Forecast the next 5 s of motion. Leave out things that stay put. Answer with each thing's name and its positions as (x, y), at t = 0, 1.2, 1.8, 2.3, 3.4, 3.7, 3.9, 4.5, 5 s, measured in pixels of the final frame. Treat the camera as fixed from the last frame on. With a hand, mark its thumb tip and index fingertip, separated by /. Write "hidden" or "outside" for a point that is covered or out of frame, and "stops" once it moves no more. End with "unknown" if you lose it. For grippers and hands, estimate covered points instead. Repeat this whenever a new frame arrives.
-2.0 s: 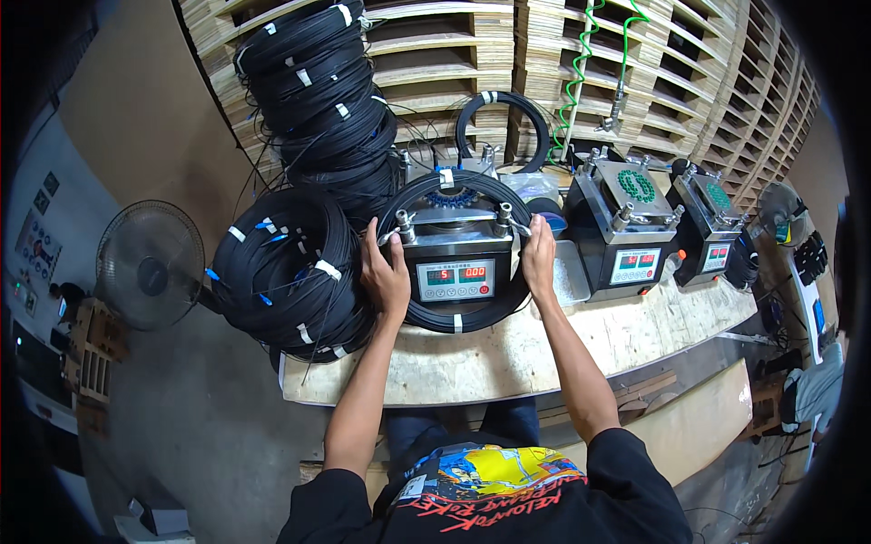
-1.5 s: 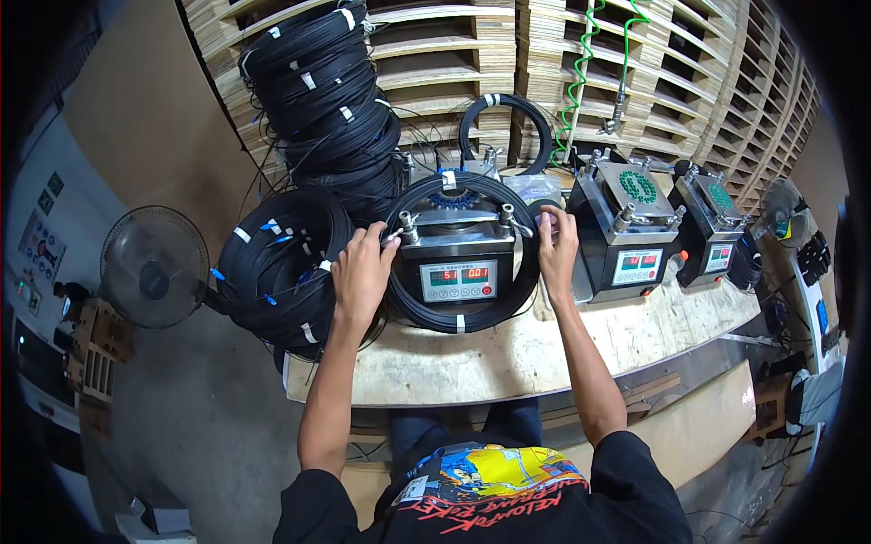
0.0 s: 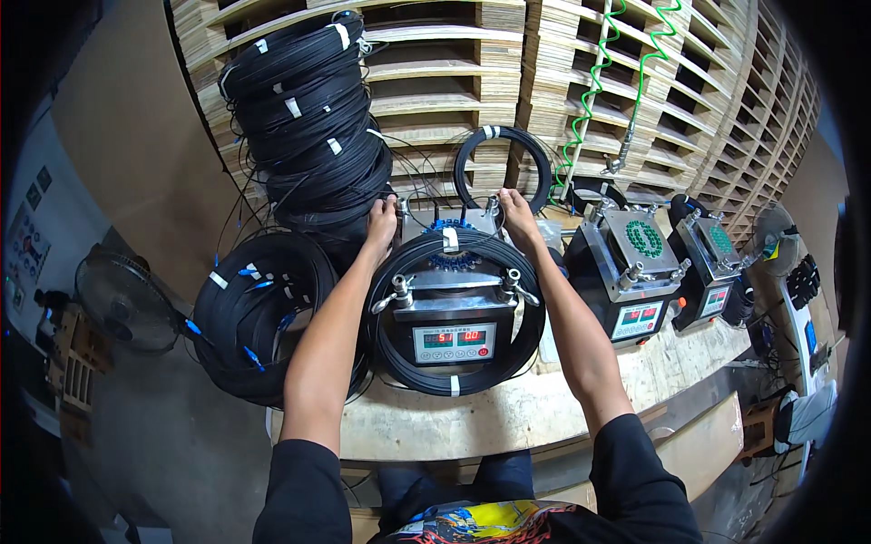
metal clamp post with lever: (401, 205) (394, 202) (417, 195) (399, 202) stops
metal clamp post with lever: (494, 203) (487, 198) (510, 190) (499, 200) (491, 199) stops
left hand: (387, 195)/(390, 209) (383, 196)/(385, 201) (406, 197)/(394, 191) (405, 205)/(391, 190) (399, 211)/(391, 188) (400, 211)/(391, 184) (397, 211)/(386, 186) (398, 210)/(398, 186) (402, 212)/(394, 189)
right hand: (499, 187)/(490, 194) (493, 184)/(488, 190) (485, 185)/(497, 184) (485, 192)/(498, 185) (491, 205)/(486, 181) stops

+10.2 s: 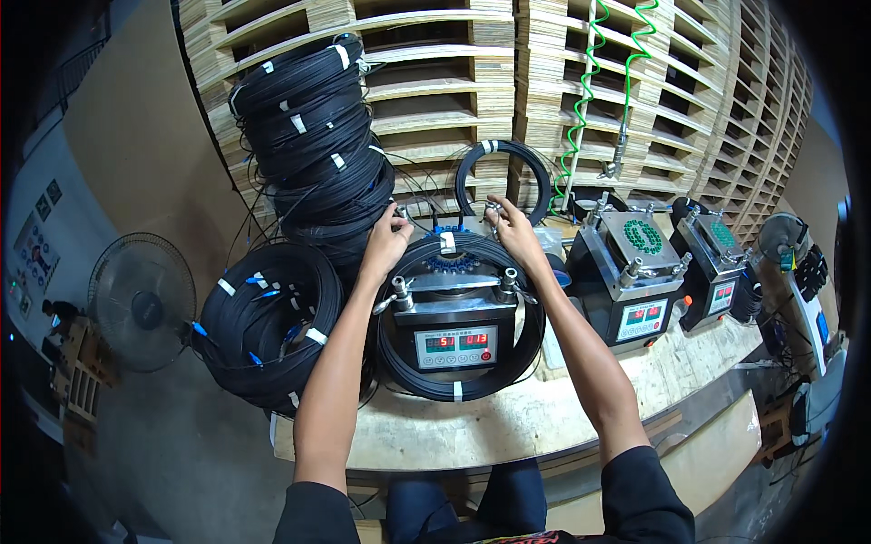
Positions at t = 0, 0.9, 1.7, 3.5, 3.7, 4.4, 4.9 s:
right hand: (488, 211)/(489, 197) (484, 209)/(487, 199) (485, 216)/(487, 200) (504, 221)/(491, 191) stops

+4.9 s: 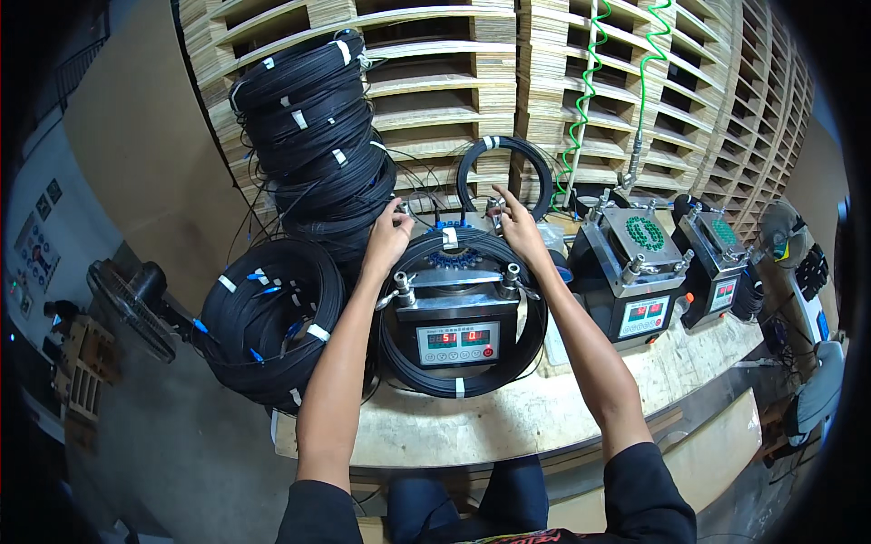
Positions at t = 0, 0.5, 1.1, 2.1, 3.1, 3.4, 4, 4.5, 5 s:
right hand: (504, 216)/(495, 185) (503, 215)/(496, 184) (501, 214)/(498, 185) (490, 218)/(486, 194) (496, 194)/(495, 195) (497, 193)/(495, 190) (500, 191)/(495, 194) (498, 192)/(494, 189) (495, 196)/(490, 192)

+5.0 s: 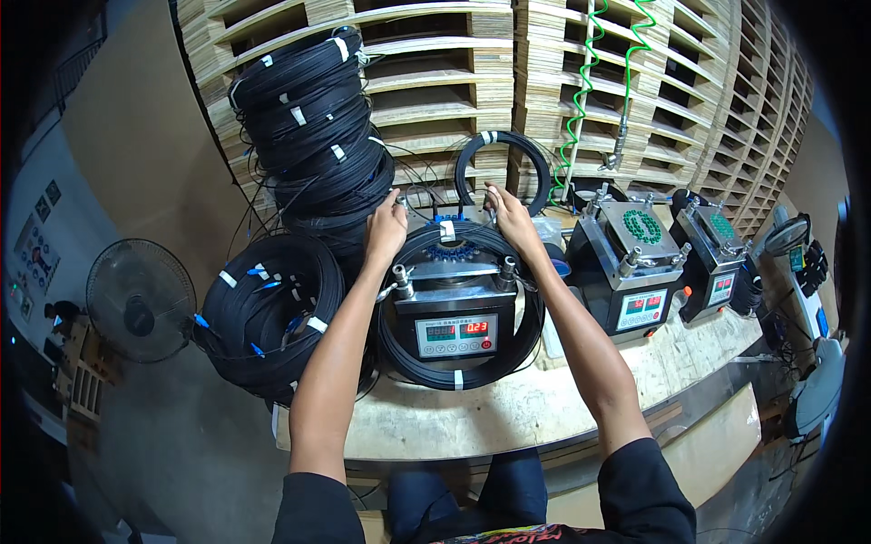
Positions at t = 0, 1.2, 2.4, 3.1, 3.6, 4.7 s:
left hand: (398, 205)/(396, 189) (398, 201)/(379, 186) (405, 197)/(383, 186) (405, 202)/(386, 185) (403, 201)/(390, 186) (408, 204)/(394, 187)

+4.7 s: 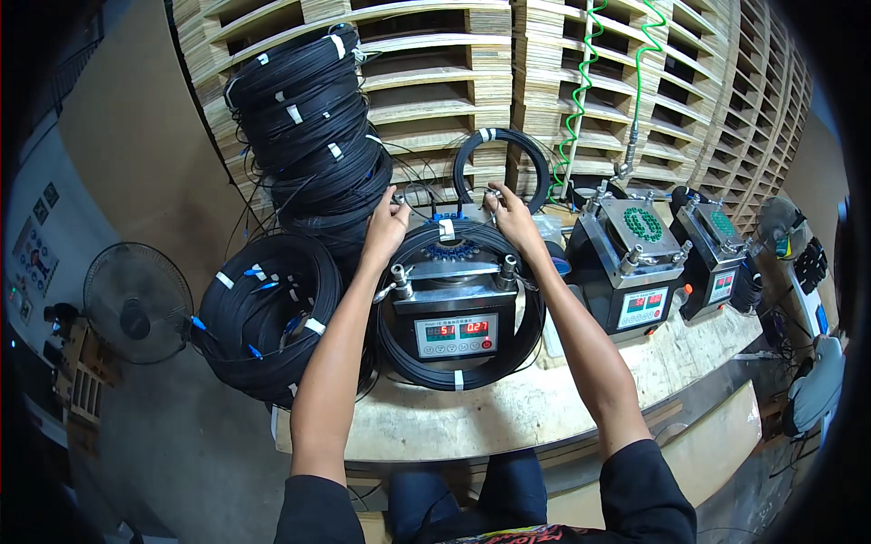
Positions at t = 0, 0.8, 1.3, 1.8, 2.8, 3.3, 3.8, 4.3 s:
right hand: (486, 196)/(490, 184) (485, 196)/(489, 183) (485, 196)/(489, 183) (485, 196)/(488, 183) (487, 196)/(488, 185) (486, 196)/(487, 186) (491, 197)/(492, 185) (501, 184)/(500, 206)

